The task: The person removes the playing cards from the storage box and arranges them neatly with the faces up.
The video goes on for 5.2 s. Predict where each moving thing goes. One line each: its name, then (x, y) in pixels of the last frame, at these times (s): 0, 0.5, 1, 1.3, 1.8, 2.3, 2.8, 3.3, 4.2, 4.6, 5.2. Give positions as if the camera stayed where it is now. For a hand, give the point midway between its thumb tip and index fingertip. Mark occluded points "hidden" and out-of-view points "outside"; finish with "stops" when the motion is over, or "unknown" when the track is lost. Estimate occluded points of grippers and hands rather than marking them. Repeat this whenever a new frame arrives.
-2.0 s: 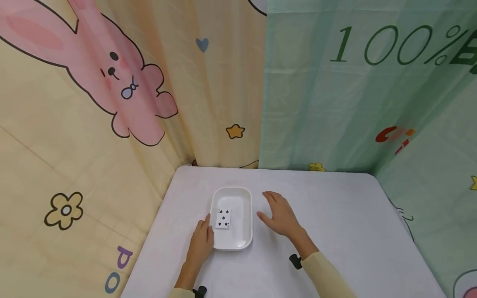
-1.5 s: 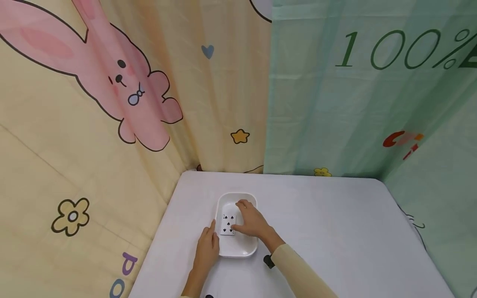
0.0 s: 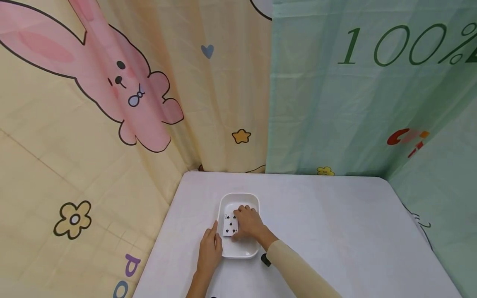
five of spades playing card: (231, 224) (248, 210) (274, 207) (277, 216) stops
right hand: (231, 227) (248, 212) (276, 209) (278, 218) (277, 217) (277, 216) (278, 214) (281, 206) (231, 216) (229, 226) (229, 229)

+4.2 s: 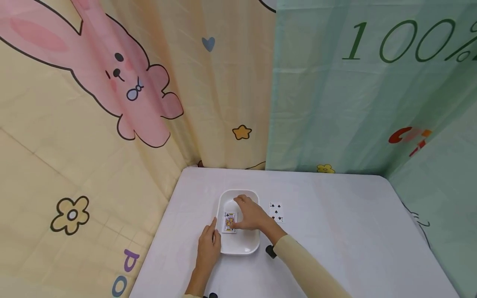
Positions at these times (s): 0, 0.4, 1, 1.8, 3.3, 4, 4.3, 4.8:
king of spades playing card: (230, 222) (230, 222) (231, 222) (231, 221) (289, 204) (292, 211) stops
right hand: (230, 213) (229, 223) (229, 226) (229, 223) (289, 206) (292, 213) stops

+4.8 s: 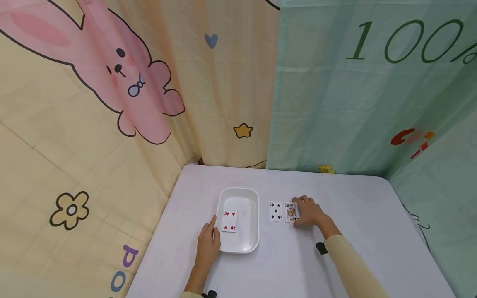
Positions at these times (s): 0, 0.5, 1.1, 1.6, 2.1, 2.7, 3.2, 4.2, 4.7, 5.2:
four of hearts playing card: (230, 221) (230, 221) (230, 221) (230, 221) (230, 221) (229, 222) (229, 221) (281, 193) (305, 207) (307, 213)
right hand: (292, 213) (291, 207) (259, 199) (232, 206) (226, 219) (227, 224) (227, 222) (281, 195) (304, 209) (306, 215)

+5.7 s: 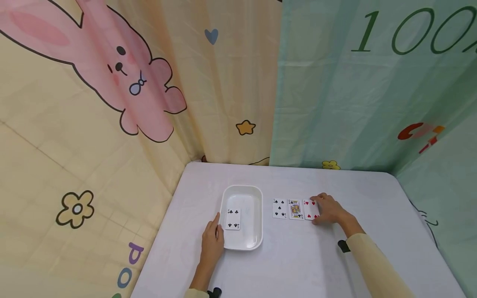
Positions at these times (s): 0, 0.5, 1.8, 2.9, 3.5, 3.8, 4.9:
four of clubs playing card: (233, 219) (233, 219) (233, 219) (233, 218) (233, 218) (234, 215) (295, 194)
right hand: (310, 212) (311, 212) (243, 198) (231, 219) (231, 220) (232, 217) (297, 196)

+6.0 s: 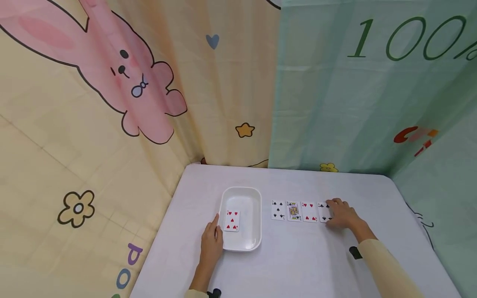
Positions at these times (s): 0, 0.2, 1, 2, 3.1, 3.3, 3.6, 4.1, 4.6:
five of hearts playing card: (232, 220) (232, 220) (232, 220) (232, 220) (232, 219) (232, 220) (232, 217) (252, 201) (318, 193)
right hand: (327, 214) (328, 213) (326, 210) (242, 203) (228, 222) (228, 222) (228, 219) (249, 202) (317, 196)

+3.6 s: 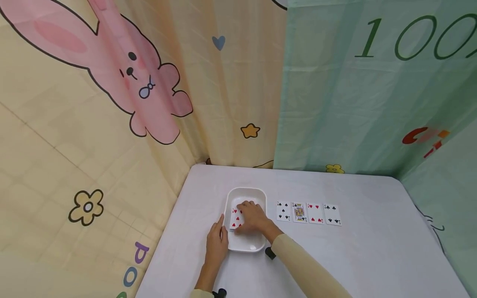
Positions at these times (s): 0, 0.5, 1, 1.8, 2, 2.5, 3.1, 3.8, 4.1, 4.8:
five of hearts playing card: (237, 218) (257, 201) (324, 194) (350, 216) stops
right hand: (233, 220) (255, 203) (323, 197) (351, 219) (350, 218) (348, 217) (354, 214) (321, 200) (295, 197) (237, 207)

